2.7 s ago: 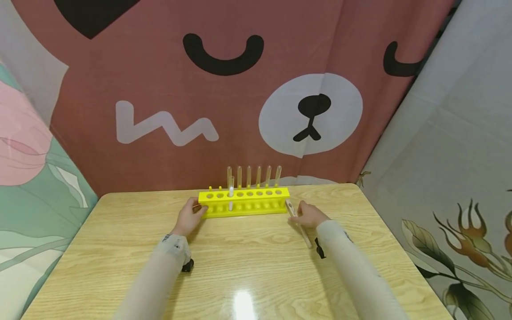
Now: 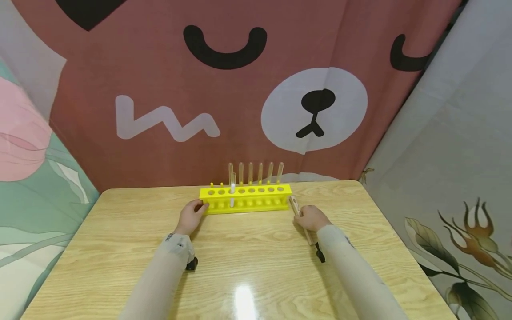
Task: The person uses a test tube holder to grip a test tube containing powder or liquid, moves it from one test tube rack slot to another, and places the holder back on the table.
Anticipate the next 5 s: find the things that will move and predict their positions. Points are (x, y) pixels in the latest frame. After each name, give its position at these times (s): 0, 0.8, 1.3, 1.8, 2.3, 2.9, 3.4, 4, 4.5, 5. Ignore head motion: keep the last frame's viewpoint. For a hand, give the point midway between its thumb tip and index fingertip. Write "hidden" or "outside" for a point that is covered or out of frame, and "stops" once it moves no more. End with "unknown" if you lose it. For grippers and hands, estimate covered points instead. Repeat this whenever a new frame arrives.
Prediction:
wooden test tube holder: (298, 213) (300, 210) (302, 207) (304, 203) (304, 198) (301, 192) (294, 191) (284, 190) (276, 190) (270, 187)
right hand: (301, 221) (303, 218) (304, 214) (306, 210) (308, 205) (304, 200) (298, 197) (288, 198) (280, 195) (274, 194)

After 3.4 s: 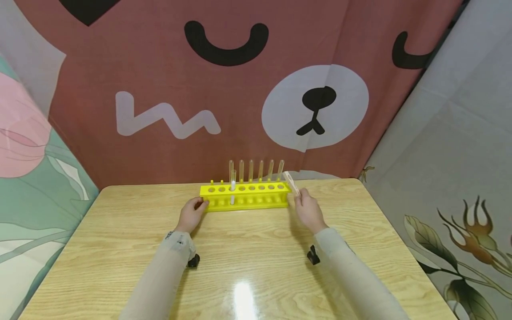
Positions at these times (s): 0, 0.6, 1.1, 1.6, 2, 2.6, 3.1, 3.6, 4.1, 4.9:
wooden test tube holder: (294, 188) (284, 188) (276, 188) (271, 185) (266, 184) (259, 181) (256, 179) (252, 178) (249, 178) (246, 179)
right hand: (298, 195) (289, 196) (280, 193) (275, 192) (270, 191) (263, 188) (259, 188) (255, 187) stops

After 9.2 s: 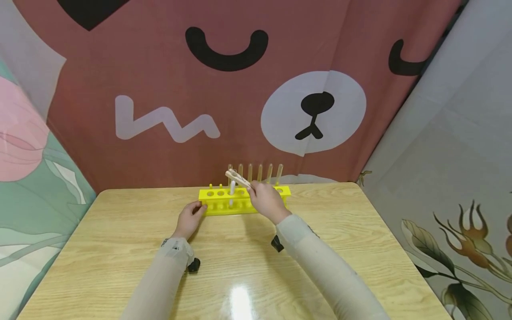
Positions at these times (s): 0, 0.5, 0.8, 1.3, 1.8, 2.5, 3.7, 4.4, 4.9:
wooden test tube holder: (244, 182) (244, 179) (243, 176) (242, 171) (241, 169) (235, 171) (233, 178) (232, 183) (232, 185)
test tube with white powder: (233, 187) (232, 184) (231, 182) (230, 178) (229, 175) (222, 176) (222, 182) (221, 186) (221, 188)
right hand: (250, 192) (250, 188) (249, 186) (248, 181) (246, 178) (241, 181) (239, 187) (238, 192) (238, 194)

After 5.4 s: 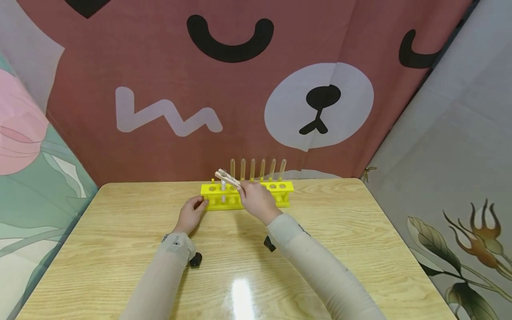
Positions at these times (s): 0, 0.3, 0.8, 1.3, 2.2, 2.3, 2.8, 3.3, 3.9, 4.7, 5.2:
wooden test tube holder: (234, 182) (234, 183) (234, 184) (235, 184) (235, 184) (235, 184) (236, 182) (236, 180) (237, 178) (247, 180) (254, 178)
right hand: (240, 191) (240, 193) (240, 193) (240, 193) (241, 192) (241, 192) (240, 190) (241, 189) (241, 186) (250, 187) (257, 187)

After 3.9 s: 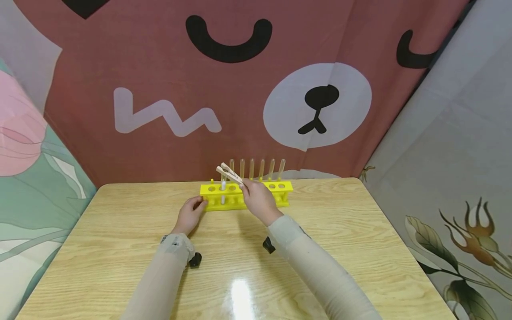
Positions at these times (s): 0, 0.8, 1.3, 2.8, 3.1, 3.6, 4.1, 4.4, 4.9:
wooden test tube holder: (237, 178) (246, 179) (253, 178) (297, 184) (299, 184) (303, 189) (302, 194) (302, 199) (301, 205)
right hand: (241, 186) (250, 187) (256, 187) (297, 189) (302, 189) (306, 193) (305, 198) (305, 202) (304, 208)

